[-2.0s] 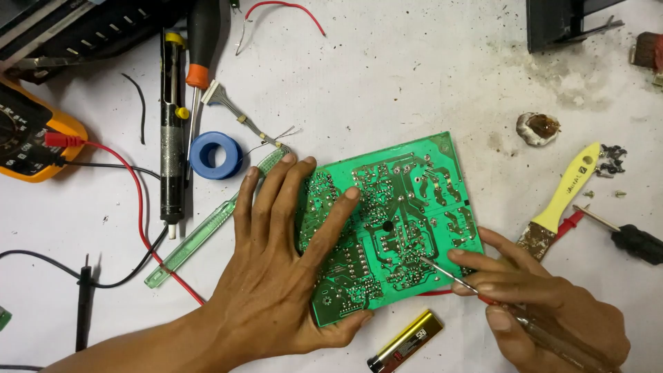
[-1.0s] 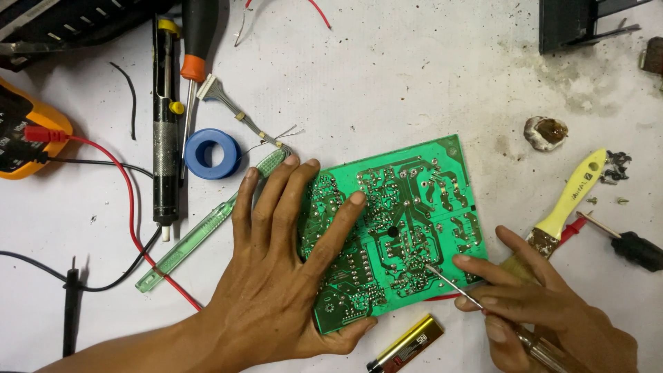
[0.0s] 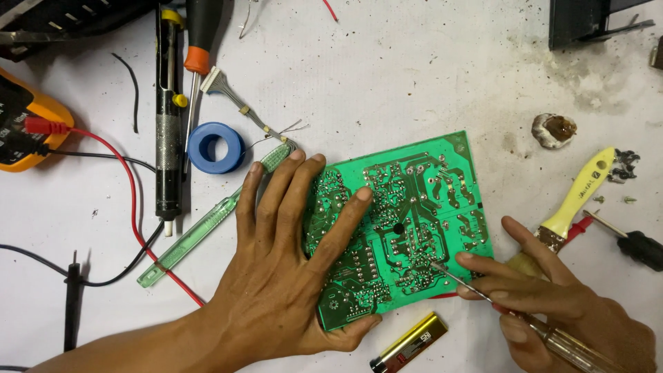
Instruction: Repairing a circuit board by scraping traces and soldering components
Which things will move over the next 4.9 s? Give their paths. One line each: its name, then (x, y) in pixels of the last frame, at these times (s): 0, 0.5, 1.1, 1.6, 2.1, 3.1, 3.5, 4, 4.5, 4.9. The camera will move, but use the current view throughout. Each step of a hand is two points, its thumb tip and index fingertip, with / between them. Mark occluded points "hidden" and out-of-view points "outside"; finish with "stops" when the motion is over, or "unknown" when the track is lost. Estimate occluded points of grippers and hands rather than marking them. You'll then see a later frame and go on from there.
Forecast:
thin tester screwdriver with red collar: (526, 320) (530, 313) (529, 311) (518, 317) (522, 316) (512, 326) (526, 327) (517, 328) (520, 320) (552, 296)
right hand: (502, 307)/(485, 296) (509, 297)/(480, 296) (514, 291)/(489, 291) (495, 311)/(508, 227) (514, 309)/(492, 298) (484, 317)/(502, 231) (504, 322)/(506, 229) (493, 316)/(504, 234) (495, 305)/(501, 244) (556, 300)/(536, 284)

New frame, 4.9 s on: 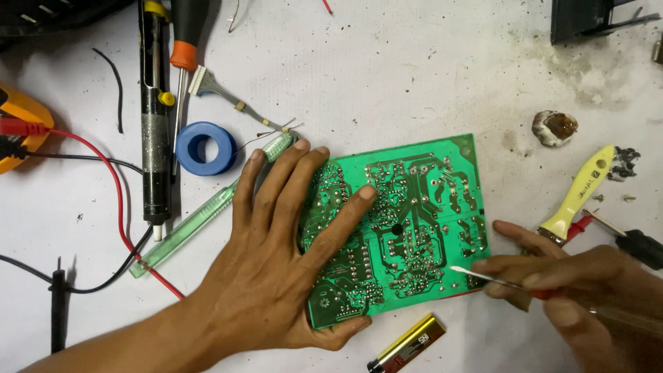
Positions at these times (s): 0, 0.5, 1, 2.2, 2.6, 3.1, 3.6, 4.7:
green circuit board: (395, 229) (398, 243) stops
thin tester screwdriver with red collar: (554, 298) (516, 325) (511, 324) (515, 322) (514, 320) (514, 319) (516, 321) (540, 313)
left hand: (375, 320)/(369, 192) (357, 331)/(372, 191) (357, 327)/(372, 190) (358, 327)/(371, 192) (359, 325)/(372, 191) (360, 325)/(372, 193) (361, 326)/(374, 192) (364, 332)/(379, 199)
right hand: (559, 303)/(538, 286) (501, 325)/(485, 320) (492, 333)/(486, 246) (501, 336)/(471, 304) (497, 335)/(489, 241) (498, 329)/(471, 291) (499, 333)/(496, 247) (563, 356)/(539, 287)

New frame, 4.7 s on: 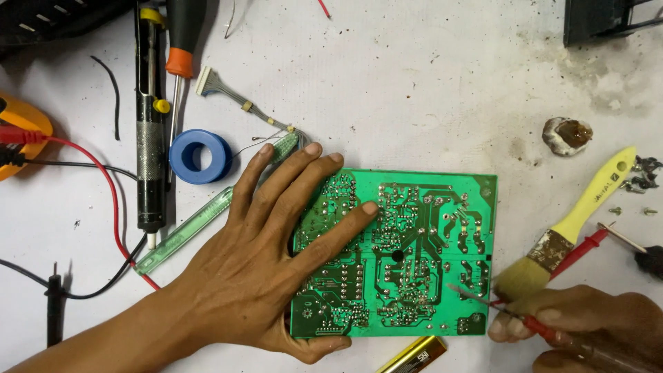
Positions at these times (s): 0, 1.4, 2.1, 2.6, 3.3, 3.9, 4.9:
thin tester screwdriver with red collar: (545, 332) (503, 351) (508, 341) (508, 341) (503, 331) (515, 334) (515, 339)
left hand: (355, 347)/(371, 209) (374, 341)/(373, 214) stops
right hand: outside/(544, 304) (495, 358)/(493, 329) (508, 352)/(491, 317) (510, 354)/(487, 315) (497, 341)/(481, 312) (514, 351)/(521, 321) (499, 344)/(494, 315)

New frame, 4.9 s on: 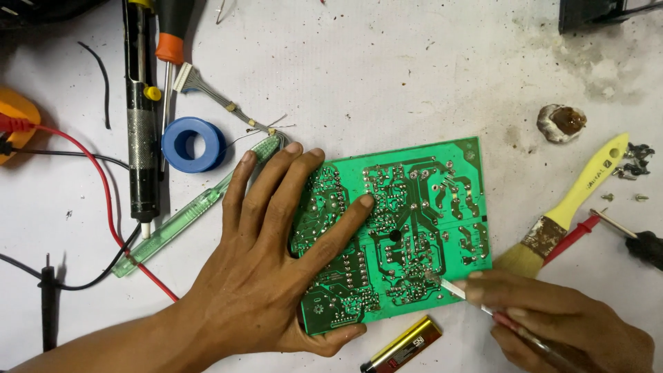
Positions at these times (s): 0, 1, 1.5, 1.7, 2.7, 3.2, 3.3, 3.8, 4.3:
green circuit board: (393, 235) (392, 236) (394, 234) (394, 235) (410, 244) (398, 241) (402, 244) (397, 239) (390, 244)
thin tester screwdriver with red collar: (511, 325) (491, 335) (483, 326) (501, 336) (637, 254) (572, 221) (571, 227) outside (571, 291)
yellow-handled paintbrush: (562, 212) (562, 212) (562, 212) (562, 212) (562, 212) (552, 209) (551, 211) (586, 354) (592, 266)
small white cup of brown flux: (560, 122) (560, 122) (560, 122) (560, 122) (560, 122) (560, 122) (546, 115) (504, 106) (504, 106)
left hand: (370, 331)/(368, 205) (372, 332)/(367, 204) (373, 329)/(369, 202) (373, 330)/(368, 202) (401, 346)/(425, 263) (390, 355)/(442, 297) (395, 355)/(439, 305) (394, 328)/(405, 293) (389, 346)/(386, 290)
right hand: (495, 331)/(490, 302) (494, 345)/(463, 298) (489, 333)/(458, 295) (493, 344)/(493, 319) (581, 230)/(612, 247) (522, 224)/(578, 232) (530, 229)/(571, 236) (536, 333)/(516, 312) (519, 255)/(509, 245)

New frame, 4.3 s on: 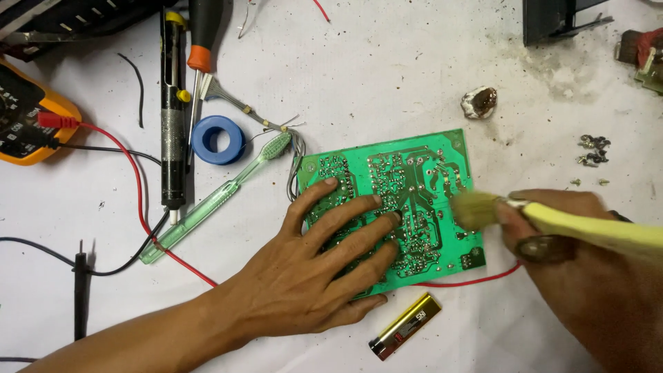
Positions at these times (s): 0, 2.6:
thin tester screwdriver with red collar: (543, 249) outside
yellow-handled paintbrush: (554, 220) (510, 247)
left hand: (394, 297)/(390, 252) (343, 295)/(383, 189)
right hand: (499, 223)/(491, 217) (662, 306)/(632, 244)

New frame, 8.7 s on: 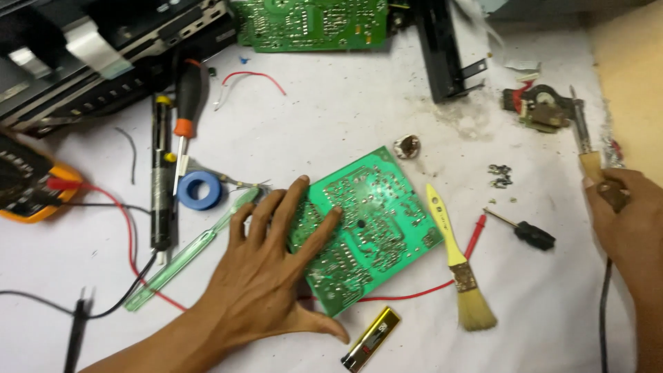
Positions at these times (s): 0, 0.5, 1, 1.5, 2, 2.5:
green circuit board: (363, 228) (359, 225) (362, 222) (356, 222) (351, 220) (357, 220)
thin tester screwdriver with red collar: (611, 194) (554, 229) (491, 267) (421, 310) (398, 316) (384, 315)
left hand: (347, 342)/(340, 214) (345, 314)/(306, 197) (339, 308)/(306, 202) (327, 293)/(304, 209) stops

